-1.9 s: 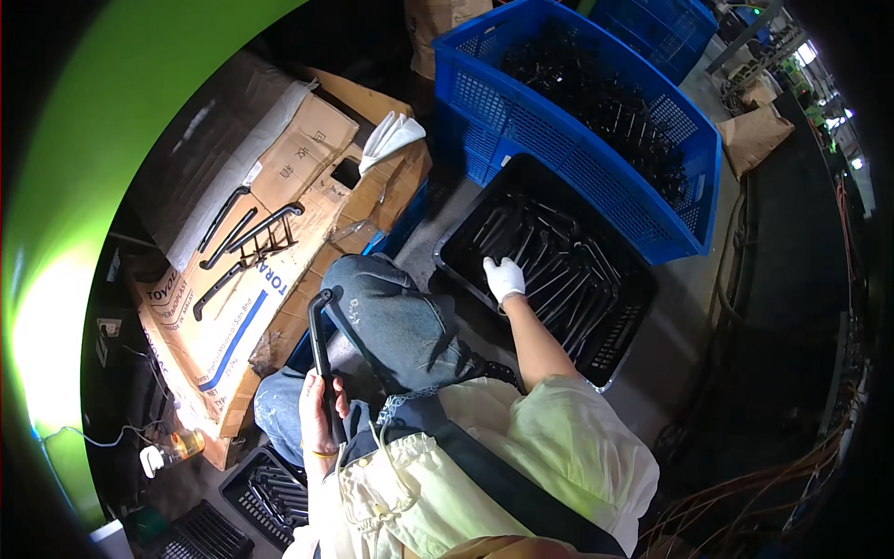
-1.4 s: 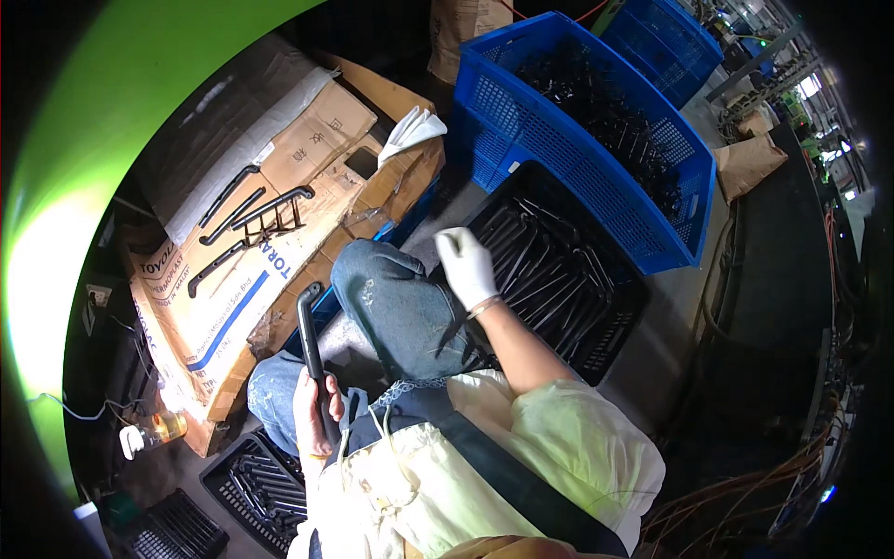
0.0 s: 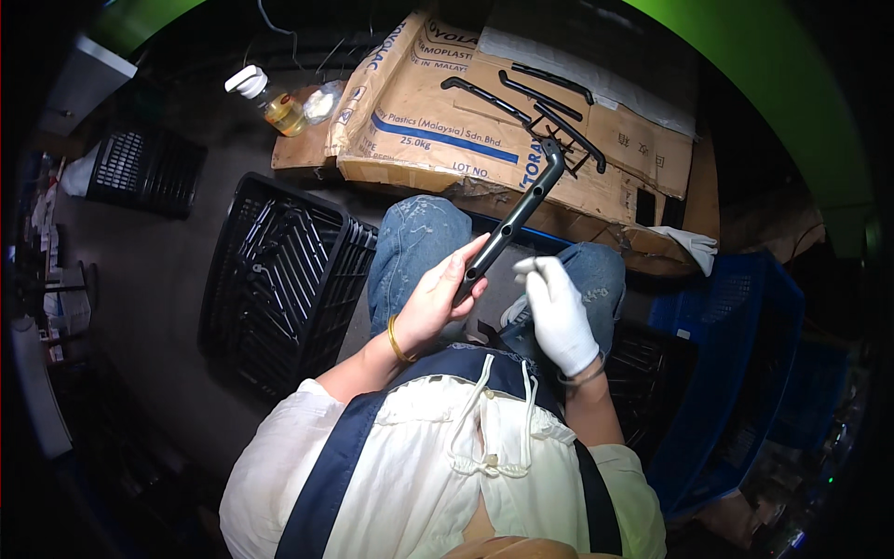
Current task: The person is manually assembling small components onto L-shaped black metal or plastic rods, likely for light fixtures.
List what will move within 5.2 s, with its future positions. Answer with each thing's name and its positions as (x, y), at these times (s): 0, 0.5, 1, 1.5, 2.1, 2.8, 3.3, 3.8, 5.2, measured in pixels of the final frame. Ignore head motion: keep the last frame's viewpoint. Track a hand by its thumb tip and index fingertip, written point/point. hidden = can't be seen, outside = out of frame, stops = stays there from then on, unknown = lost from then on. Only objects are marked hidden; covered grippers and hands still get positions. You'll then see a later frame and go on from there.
black L-shaped rod: (513, 224) (531, 239) (531, 239) (534, 246) (531, 223) (485, 215) (497, 221) (493, 219) (476, 273)
left hand: (458, 253)/(485, 239) (453, 256)/(494, 255) (454, 256)/(493, 255) (457, 258)/(495, 263) (469, 265)/(493, 249) (471, 280)/(473, 240) (477, 286)/(477, 245) (478, 288)/(477, 249) (476, 277)/(489, 277)
right hand: (532, 273)/(523, 263) (481, 302)/(487, 304) (481, 301)/(487, 306) (481, 304)/(484, 309) (482, 267)/(499, 268) (505, 287)/(501, 284) (491, 298)/(495, 299) (485, 297)/(492, 302) (506, 289)/(502, 291)

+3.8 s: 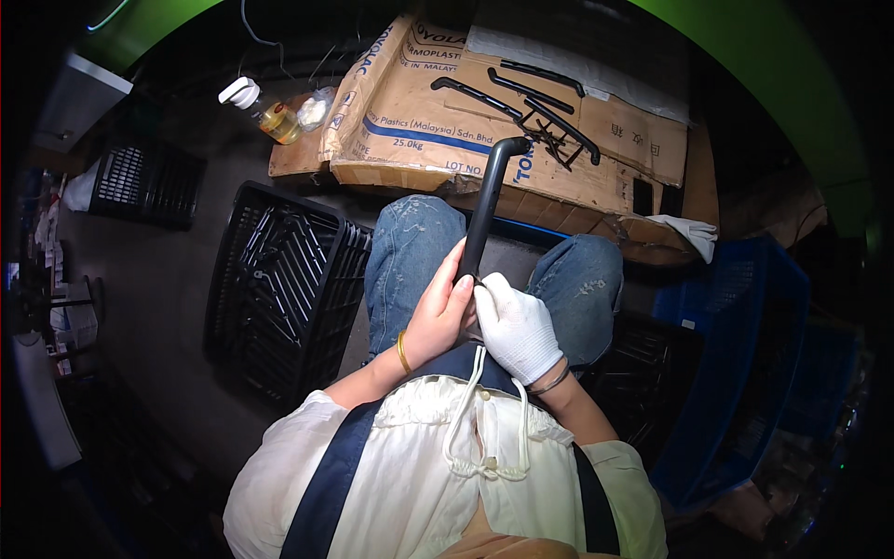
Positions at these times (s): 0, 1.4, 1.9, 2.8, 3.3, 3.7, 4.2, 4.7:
black L-shaped rod: (483, 214) (467, 267) (471, 275) (479, 237) (443, 261) (444, 263) (446, 265) (465, 276)
thin black trimming knife: hidden (485, 276) (484, 281) (497, 232) (450, 281) (441, 287) (486, 260) (466, 260)
left hand: (470, 283)/(469, 244) (467, 271)/(481, 272) (472, 277)/(480, 281) (458, 238)/(475, 228) (431, 283)/(440, 282) unknown
right hand: (477, 292)/(485, 297) (497, 283)/(494, 284) (488, 290)/(490, 288) (463, 254)/(473, 224) (457, 291)/(453, 288) (447, 299)/(447, 298) (482, 272)/(482, 275) (446, 279)/(442, 267)

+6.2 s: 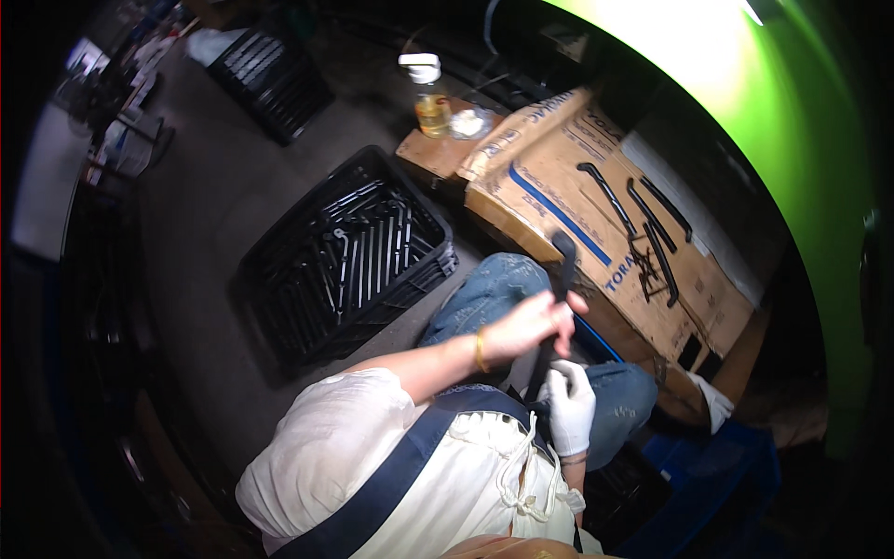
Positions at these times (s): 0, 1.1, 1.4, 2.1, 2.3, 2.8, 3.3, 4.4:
black L-shaped rod: (553, 319) (344, 256) hidden hidden hidden hidden hidden hidden
black L-shaped rod: hidden hidden hidden hidden hidden (391, 236) (398, 250) (364, 203)
left hand: (561, 306)/(570, 303) (378, 279)/(345, 258) (366, 270)/(346, 263) (385, 272)/(363, 254) (396, 263)/(367, 243) (392, 262)/(381, 250) (301, 239)/(294, 225) (394, 210)/(373, 214)
right hand: (554, 374)/(556, 372) (563, 350)/(557, 354) (565, 350)/(559, 355) (557, 345)/(551, 351) (558, 348)/(553, 354) (563, 346)/(558, 351) (556, 346)/(550, 351) (557, 351)/(553, 355)

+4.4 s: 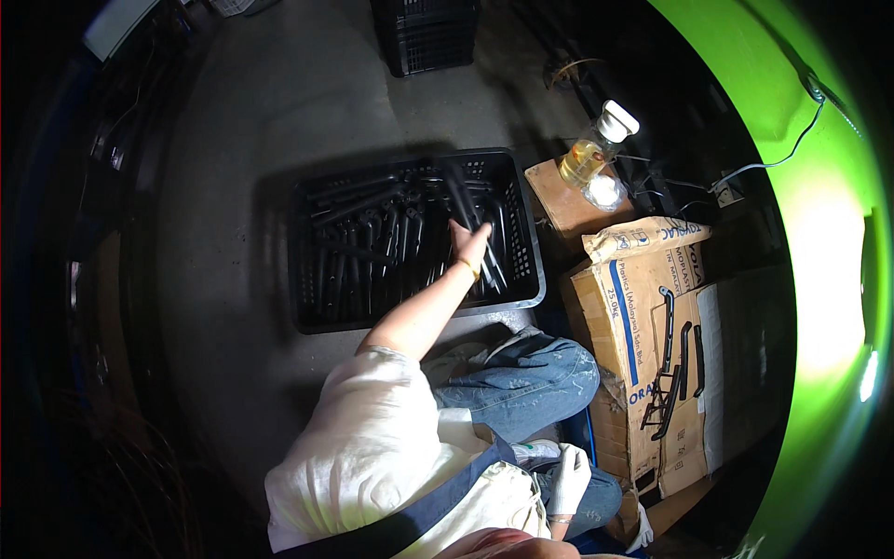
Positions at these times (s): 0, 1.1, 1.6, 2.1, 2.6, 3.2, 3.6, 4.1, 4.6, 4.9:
black L-shaped rod: (462, 200) (481, 172) (498, 178) (455, 191) (455, 197) hidden hidden hidden hidden hidden
black L-shaped rod: (355, 252) (355, 252) (355, 252) (355, 252) (355, 252) (355, 252) (355, 252) (344, 299) (329, 305) (326, 286)
left hand: (489, 226)/(461, 213) (464, 191)/(466, 182) (481, 179)/(486, 167) (445, 206)/(453, 180) (451, 255)/(455, 221) (459, 272)/(456, 237) (446, 244)/(448, 227) (368, 279)/(361, 257) (341, 292)/(349, 273) (335, 285)/(334, 270)
right hand: (569, 448)/(562, 447) (568, 450)/(560, 449) (566, 456)/(558, 455) (565, 448)/(556, 448) (562, 451)/(553, 458) (560, 449)/(552, 447) (558, 459)/(549, 461) (559, 450)/(551, 448) (560, 457)/(552, 454) (559, 459)/(551, 457)

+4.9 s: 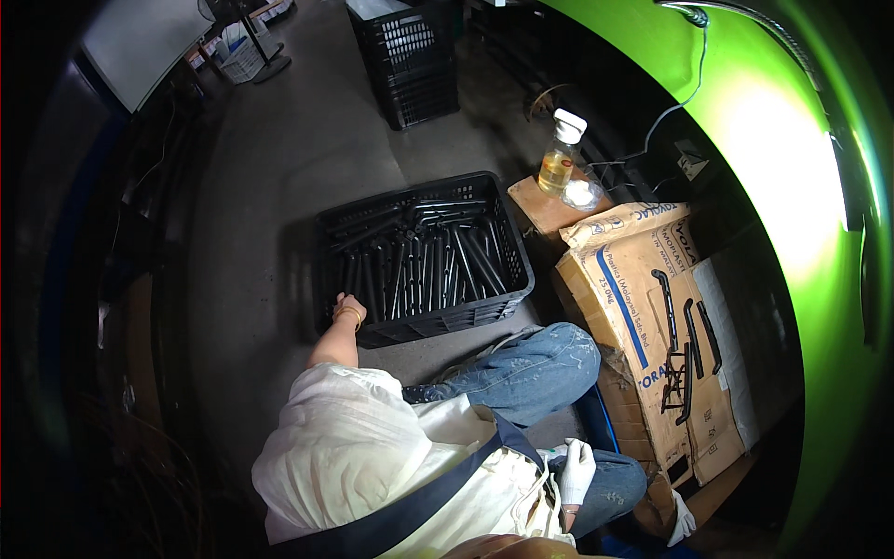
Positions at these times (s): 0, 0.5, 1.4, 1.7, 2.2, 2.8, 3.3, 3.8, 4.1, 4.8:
thin black trimming knife: hidden hidden hidden hidden hidden hidden (598, 456) (690, 396) hidden hidden
black branched plastic sprue: (673, 383) (673, 383) (673, 383) (673, 383) (673, 383) (673, 383) (673, 383) (677, 371) (656, 358) (685, 557)
left hand: (355, 307)/(354, 296) (364, 298)/(354, 282) (379, 238)/(375, 229) (377, 232)/(374, 225) (377, 230)/(376, 223) (374, 224)/(375, 207) (584, 274)/(610, 261) (627, 393)/(643, 392) (597, 361)/(620, 353) (611, 355)/(633, 343)
right hand: (574, 441)/(566, 442) (568, 429)/(562, 431) (558, 430)/(550, 434) (556, 429)/(547, 435) (553, 427)/(547, 431) (547, 423)/(544, 427) (592, 452)/(596, 444) (688, 396)/(682, 399) (668, 378)/(672, 383) outside/(710, 556)

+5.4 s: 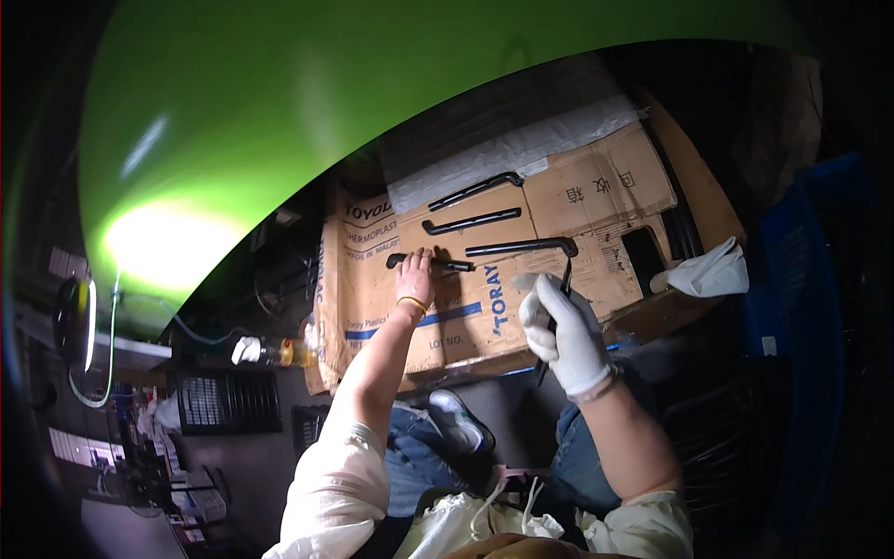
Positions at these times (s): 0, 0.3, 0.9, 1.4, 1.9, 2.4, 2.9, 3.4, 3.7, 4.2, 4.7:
thin black trimming knife: (556, 310) (630, 281) (646, 274) (634, 278) (581, 298) (567, 278) (516, 322) (521, 420) (488, 456) hidden hidden
black L-shaped rod: (430, 263) (439, 263) (497, 237) (484, 225) (432, 278) (373, 318) (373, 341) (437, 416) (392, 403) (432, 420) (405, 431)
black L-shaped rod: (522, 246) (522, 246) (524, 229) (501, 217) (445, 264) (380, 314) (376, 329) stops
black L-shaped rod: (472, 221) (472, 221) (459, 225) (490, 231) (447, 275) (397, 320) (387, 320) stops
black L-shaped rod: (475, 189) (475, 189) (475, 189) (487, 214) (434, 263) (402, 316) (390, 318) stops
left hand: (425, 274)/(427, 249) (433, 272)/(440, 255) (503, 248)/(501, 229) (486, 241)/(475, 208) (438, 290)/(421, 267) (394, 325)/(378, 331) (384, 357)/(390, 361) (451, 447)/(460, 437) (433, 430)/(435, 414) (429, 470)/(451, 454) (402, 478)/(422, 445)
right hand: (545, 279)/(521, 287) (607, 274)/(582, 277) (624, 269)/(598, 272) (609, 271)/(589, 282) (566, 272)/(550, 277) (546, 254)/(533, 261) (494, 318)/(485, 328) (503, 407)/(497, 405) (467, 454)/(471, 450) (431, 434)/(442, 436) (453, 447)/(461, 435)

